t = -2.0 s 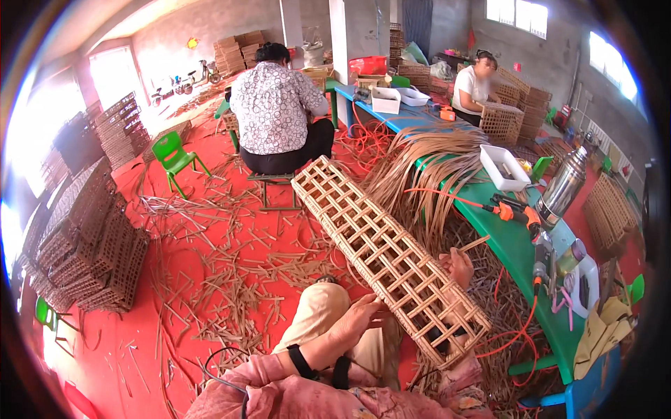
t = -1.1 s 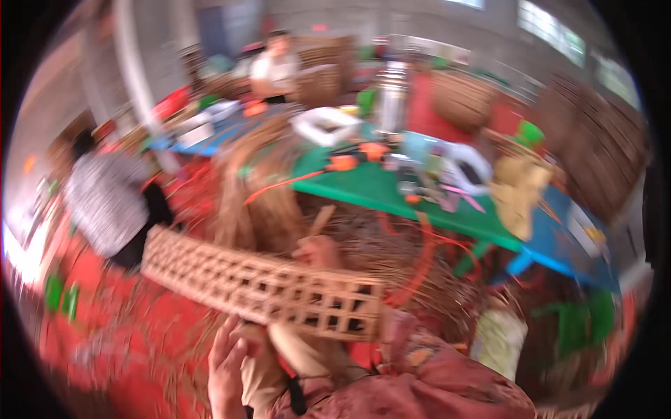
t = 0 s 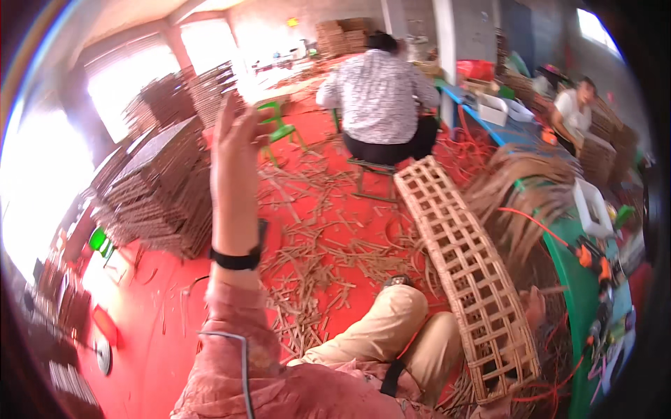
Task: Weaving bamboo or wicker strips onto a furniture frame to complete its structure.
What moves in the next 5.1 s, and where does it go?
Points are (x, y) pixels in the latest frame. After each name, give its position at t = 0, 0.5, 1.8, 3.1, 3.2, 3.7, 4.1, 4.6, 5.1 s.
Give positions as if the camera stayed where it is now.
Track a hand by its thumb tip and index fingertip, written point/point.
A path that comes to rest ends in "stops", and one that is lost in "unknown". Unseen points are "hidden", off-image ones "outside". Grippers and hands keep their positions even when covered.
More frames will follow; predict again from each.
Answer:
woven wicker lattice frame: (470, 274) (458, 277) (459, 280) (461, 277) (461, 276) (465, 283) (472, 282) (463, 285) (447, 289)
thin brown wicker strip: (547, 290) (533, 286) (532, 285) (535, 285) (535, 285) (538, 291) (544, 283) (542, 290) (531, 292)
left hand: (253, 115)/(241, 96) (413, 326)/(417, 324) (212, 278)/(209, 284) (414, 324)/(420, 331) (416, 323)/(422, 329) (437, 322)/(444, 325) (441, 314)/(450, 313) (429, 312)/(436, 308) (417, 305)/(420, 309)
right hand: (535, 290)/(530, 293) (520, 284)/(516, 286) (521, 283)/(517, 284) (524, 284)/(519, 286) (524, 283)/(519, 285) (527, 287)/(522, 290) (534, 280)/(530, 280) (528, 287)/(523, 287) (518, 292)/(511, 292)

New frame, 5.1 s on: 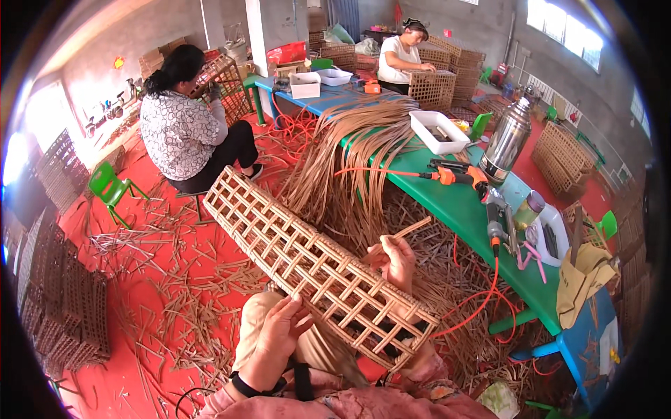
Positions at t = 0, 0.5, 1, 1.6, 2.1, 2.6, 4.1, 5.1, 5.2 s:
woven wicker lattice frame: (315, 269) (315, 272) (310, 273) (305, 275) (302, 274) (302, 270) (308, 284) stops
thin brown wicker strip: (405, 231) (403, 235) (399, 237) (385, 234) (375, 226) (379, 230) (341, 228) (359, 228) (359, 228)
left hand: (296, 298)/(301, 300) (296, 299)/(302, 299) (299, 300)/(300, 302) (297, 306)/(297, 305) (300, 308)/(300, 306) (304, 305)/(304, 304) (307, 316)/(314, 316) (305, 316)/(319, 310) (305, 316)/(319, 311)
right hand: (391, 238)/(384, 241) (390, 240)/(383, 243) (388, 244)/(381, 246) (378, 241)/(371, 242) (369, 234)/(363, 237) (373, 233)/(367, 237) (341, 225)/(335, 228) (357, 226)/(352, 220) (357, 229)/(352, 222)

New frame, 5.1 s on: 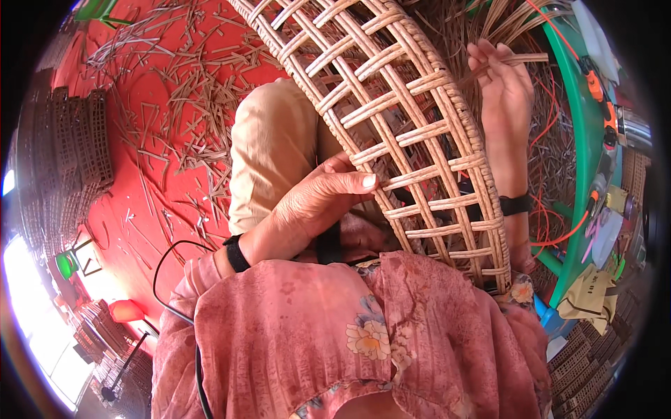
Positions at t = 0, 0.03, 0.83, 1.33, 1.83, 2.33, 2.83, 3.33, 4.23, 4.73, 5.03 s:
woven wicker lattice frame: (386, 110) (386, 111) (370, 86) (392, 92) (389, 109) (390, 115) (393, 115) (398, 115) (418, 65) (439, 38) (461, 55)
thin brown wicker strip: (501, 61) (503, 62) hidden hidden hidden hidden hidden hidden hidden hidden (409, 201)
left hand: (375, 180)/(389, 148) (374, 180)/(388, 149) (354, 188)/(376, 161) (365, 166)/(392, 145) (354, 161)/(379, 147) (352, 163)/(381, 147) (353, 161)/(381, 147) (357, 164)/(387, 148) (383, 132)/(399, 139) (400, 105)/(415, 135) (418, 85)/(448, 121)
right hand: (501, 57)/(495, 42) (500, 61)/(495, 45) (406, 159)/(393, 148) (423, 147)/(406, 139) (419, 126)/(401, 132) (414, 134)/(402, 127) (389, 162)/(385, 140) (385, 160)/(379, 137) (418, 220)/(424, 201) (420, 173)/(421, 171) (322, 233)/(324, 225)

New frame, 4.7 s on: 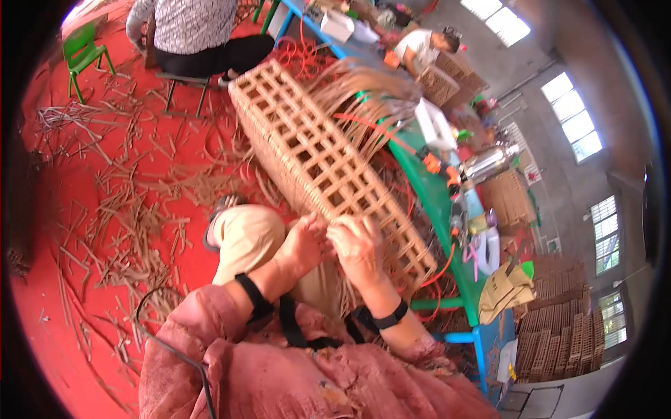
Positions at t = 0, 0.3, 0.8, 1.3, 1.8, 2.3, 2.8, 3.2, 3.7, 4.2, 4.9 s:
woven wicker lattice frame: (330, 168) (341, 174) (338, 185) (329, 192) (329, 196) (344, 185) (356, 170) (359, 159) (361, 163) stops
thin brown wicker strip: hidden (339, 233) (320, 250) (300, 265) (322, 244) (347, 220) (319, 253) (314, 259) (328, 256) (338, 262) (329, 256)
left hand: (312, 209)/(323, 225) (320, 196)/(339, 212) (326, 220)/(332, 232) (322, 235)/(326, 245) (322, 246)/(327, 256) (347, 223)/(350, 238) (365, 202)/(369, 214) (365, 200)/(368, 211) (366, 195)/(373, 204) (365, 198)/(374, 206) (361, 199)/(363, 209)
right hand: (334, 235)/(335, 231) (297, 266)/(296, 264) (262, 301)/(254, 306) (403, 233)/(408, 213) (404, 233)/(414, 243) (420, 219)/(431, 236) (437, 205)/(441, 197) (399, 208)/(406, 199) (387, 199)/(390, 193) stops

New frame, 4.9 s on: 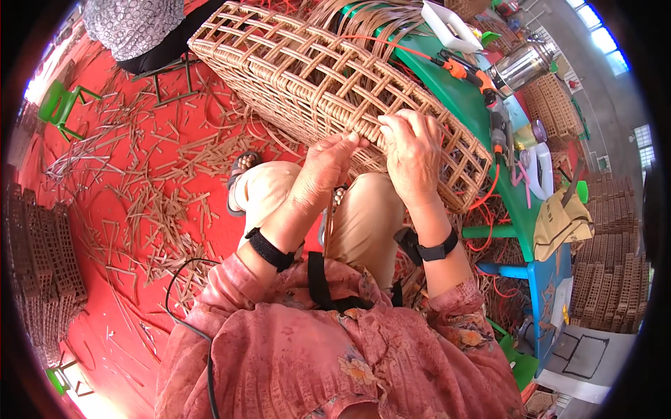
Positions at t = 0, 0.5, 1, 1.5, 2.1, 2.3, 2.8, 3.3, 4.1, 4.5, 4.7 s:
woven wicker lattice frame: (344, 92) (341, 83) (358, 87) (357, 105) (382, 84) (354, 104) (352, 96) (323, 105) (312, 112) (313, 114) (315, 120)
thin brown wicker strip: (329, 215) (318, 205) (328, 195) (335, 211) (381, 162) (342, 188) (339, 194) hidden hidden hidden hidden
grey pneumatic staple gun: (500, 131) (500, 131) (500, 131) (506, 128) (494, 116) (495, 121) (566, 170) (472, 174) (440, 148) (440, 141) (439, 140)
left hand: (355, 136)/(364, 148) (355, 138)/(359, 155) (348, 133)/(350, 148) (337, 148)/(328, 169) (368, 127)/(377, 140) (339, 149)/(343, 164) (349, 145)/(343, 167) (354, 153)/(361, 167) (361, 155)/(369, 171) (361, 158)/(371, 170) (363, 160)/(372, 169)
right hand: (389, 130)/(387, 121) (376, 149)/(368, 130) (375, 147)/(377, 127) (510, 136)/(520, 132) (486, 131)/(501, 124) (497, 136)/(508, 125) (559, 191)/(565, 173) (469, 219)/(474, 203) (431, 189)/(438, 174) (431, 186)/(434, 157) (432, 183)/(436, 158)

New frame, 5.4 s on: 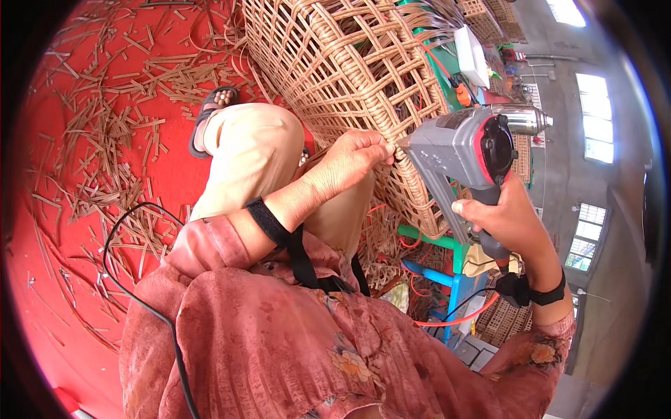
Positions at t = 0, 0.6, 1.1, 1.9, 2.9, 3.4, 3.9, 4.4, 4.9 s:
woven wicker lattice frame: (354, 92) (352, 96) (372, 98) (398, 122) (388, 113) (446, 130) stops
thin brown wicker strip: hidden hidden hidden hidden (332, 186) (338, 185) (344, 183) (351, 181) (349, 168)
grey pneumatic staple gun: (465, 162) (460, 163) (523, 218) (484, 174) (486, 168) stops
pink-handled shears: (474, 205) (474, 205) (474, 205) (474, 205) (481, 206) (493, 240) (440, 241) (469, 231) (406, 187)
left hand: (389, 150)/(390, 164) (385, 154)/(390, 164) (377, 141)/(377, 157) (358, 135)/(345, 155) (344, 150)/(341, 159) (464, 254)/(460, 206) (427, 258)/(434, 229) (356, 169)/(345, 140) (357, 163)/(359, 173)
right hand: (459, 199)/(463, 174) (459, 201)/(461, 171) (505, 241)/(504, 233) (456, 165)/(470, 166) (479, 212)/(484, 207) (496, 274)/(490, 250) (455, 303)/(421, 226) (454, 292)/(443, 203) (395, 215)/(440, 190)

